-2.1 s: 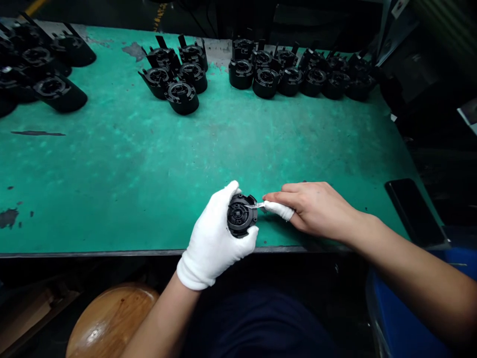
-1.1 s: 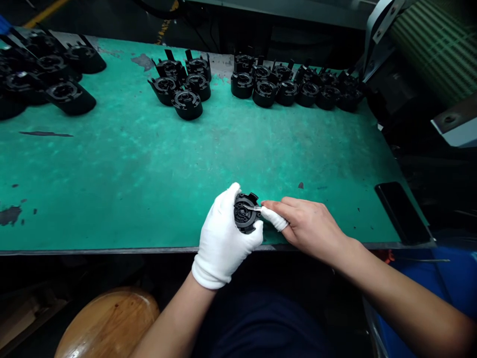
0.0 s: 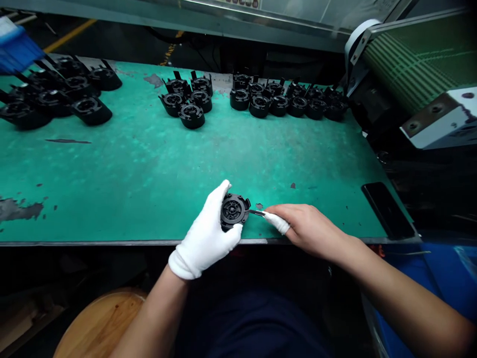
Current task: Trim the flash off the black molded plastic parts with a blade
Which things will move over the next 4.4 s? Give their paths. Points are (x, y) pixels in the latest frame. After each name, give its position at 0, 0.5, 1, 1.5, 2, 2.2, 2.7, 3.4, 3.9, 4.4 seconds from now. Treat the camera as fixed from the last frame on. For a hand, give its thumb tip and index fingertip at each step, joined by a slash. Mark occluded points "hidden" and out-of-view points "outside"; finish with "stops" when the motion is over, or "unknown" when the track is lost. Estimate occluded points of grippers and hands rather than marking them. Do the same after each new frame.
black molded plastic part: (234, 212) (236, 212) (239, 212) (231, 214) (227, 212) (228, 214) (228, 217) (217, 206) (217, 206) (229, 234)
trimming knife with pale handle: (263, 213) (254, 220) (255, 218) (257, 224) (216, 274) (243, 273) (298, 225) (253, 188) (255, 181) (266, 238)
left hand: (243, 223)/(231, 185) (248, 225)/(234, 184) (248, 228)/(240, 185) (247, 223)/(223, 189) (248, 224)/(214, 194) (248, 226)/(212, 198) (230, 226)/(218, 190) (234, 214)/(204, 186) (233, 214)/(207, 187) (209, 227)/(216, 202)
right hand: (275, 221)/(262, 214) (277, 229)/(255, 225) (276, 224)/(255, 222) (261, 233)/(252, 239) (226, 286)/(218, 292) (235, 252)/(228, 267) (302, 207)/(291, 218) (265, 198)/(254, 192) (268, 191)/(258, 186) (238, 258)/(233, 229)

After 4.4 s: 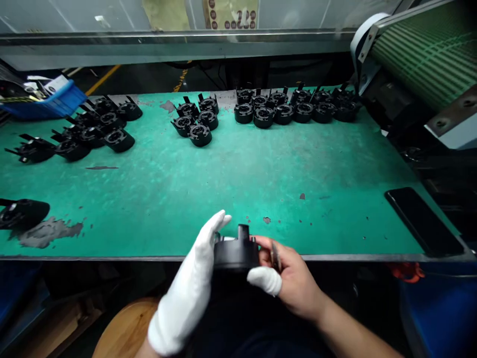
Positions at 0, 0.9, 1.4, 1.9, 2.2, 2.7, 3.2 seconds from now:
black molded plastic part: (236, 253) (238, 258) (240, 257) (243, 279) (239, 283) (228, 258) (220, 266)
trimming knife with pale handle: (274, 256) (257, 261) (261, 261) (281, 266) (264, 265) (247, 263) (244, 260)
left hand: (214, 247)/(222, 219) (235, 258)/(234, 242) (234, 255)/(234, 241) unknown
right hand: (245, 278)/(240, 245) (263, 263)/(256, 287) (262, 266)/(255, 275) (264, 269)/(258, 268) (253, 277)/(249, 275) (253, 269)/(245, 290) (249, 265)/(240, 278)

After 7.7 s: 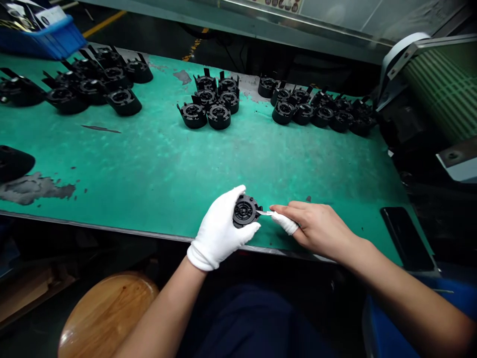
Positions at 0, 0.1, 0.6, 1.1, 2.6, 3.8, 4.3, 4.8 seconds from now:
black molded plastic part: (245, 212) (244, 211) (226, 204) (209, 194) (231, 218) (243, 222) stops
trimming knife with pale handle: (269, 214) (268, 213) (296, 198) (231, 203) (267, 168) (259, 223) (261, 221) (253, 222)
left hand: (256, 224)/(243, 188) (255, 223)/(243, 188) (223, 217)/(224, 176) (224, 203)/(203, 172) (231, 235)/(227, 187) (258, 234)/(239, 198) (258, 233)/(238, 198) (258, 239)/(235, 189)
right hand: (284, 221)/(270, 211) (283, 220)/(269, 211) (309, 209)/(295, 201) (250, 211)/(233, 198) (276, 175)/(266, 171) (284, 235)/(261, 220) (282, 239)/(265, 219) (269, 231)/(255, 224)

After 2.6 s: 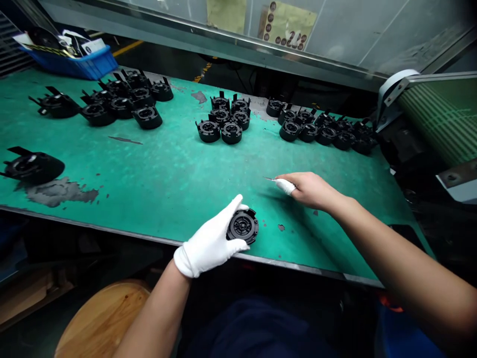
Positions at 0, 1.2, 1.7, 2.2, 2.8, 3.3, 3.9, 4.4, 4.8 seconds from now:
black molded plastic part: (243, 227) (254, 232) (255, 230) stops
trimming knife with pale handle: (277, 180) (269, 233) (271, 232) (263, 232) (264, 232) (265, 221) (267, 236) (268, 229) (268, 235)
left hand: (243, 244)/(240, 197) (269, 244)/(251, 208) (269, 243)/(250, 208) (270, 249)/(248, 199) (270, 243)/(249, 203) (272, 244)/(249, 203) (273, 243)/(250, 204) (272, 245)/(250, 203) (272, 245)/(253, 207)
right hand: (285, 187)/(275, 183) (294, 246)/(271, 230) (293, 250)/(275, 229) (279, 241)/(266, 234) (285, 240)/(268, 231) (287, 233)/(273, 224) (283, 254)/(270, 249) (287, 242)/(278, 242) (287, 245)/(282, 248)

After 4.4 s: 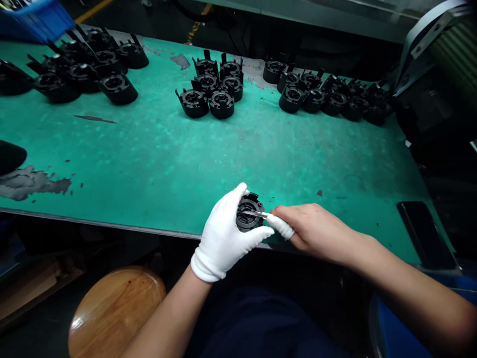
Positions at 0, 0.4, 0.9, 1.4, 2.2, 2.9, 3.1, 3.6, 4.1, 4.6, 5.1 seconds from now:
black molded plastic part: (250, 213) (249, 214) (247, 215) (248, 215) (248, 214) (249, 214) (249, 214) (265, 215) (263, 214) (260, 217) (270, 216)
trimming knife with pale handle: (265, 215) (265, 221) (272, 206) (266, 199) (264, 200) (270, 222) (276, 213) (289, 212) (289, 223) (280, 220) (289, 207)
left hand: (269, 232)/(243, 187) (269, 231)/(247, 192) (266, 231)/(244, 210) (265, 230)/(244, 193) (265, 228)/(246, 193) (265, 226)/(246, 194) (267, 226)/(245, 192) (278, 238)/(245, 192) (278, 231)/(258, 194) (268, 228)/(252, 203) (280, 247)/(251, 203)
right hand: (286, 227)/(275, 228) (286, 230)/(280, 234) (283, 212)/(270, 207) (281, 203)/(268, 200) (281, 200)/(268, 200) (294, 234)/(275, 225) (283, 231)/(269, 225) (304, 224)/(284, 209) (310, 239)/(286, 221) (285, 237)/(265, 222) (303, 218)/(285, 210)

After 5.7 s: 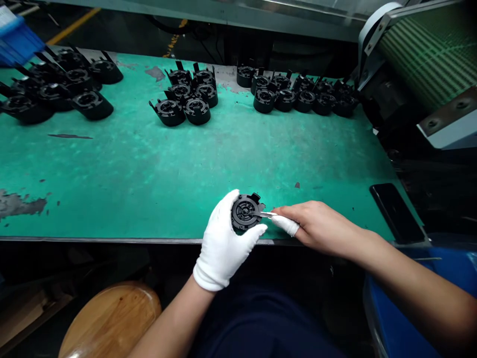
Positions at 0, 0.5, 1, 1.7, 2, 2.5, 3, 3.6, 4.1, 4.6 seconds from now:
trimming knife with pale handle: (271, 215) (271, 211) (263, 209) (263, 209) (263, 201) (271, 213) (270, 214) (263, 206) (270, 229) (267, 224)
left hand: (262, 224)/(238, 192) (262, 222)/(240, 195) (263, 221)/(242, 195) (263, 221)/(242, 196) (262, 218)/(244, 199) (266, 216)/(246, 205) (253, 227)/(246, 190) (252, 223)/(249, 189) (267, 229)/(243, 197) (265, 228)/(245, 198)
right hand: (287, 221)/(270, 219) (283, 221)/(265, 210) (283, 217)/(266, 204) (285, 217)/(267, 205) (281, 208)/(266, 197) (289, 222)/(276, 210) (283, 219)/(271, 212) (283, 212)/(269, 204) (291, 241)/(267, 230) (286, 234)/(265, 225)

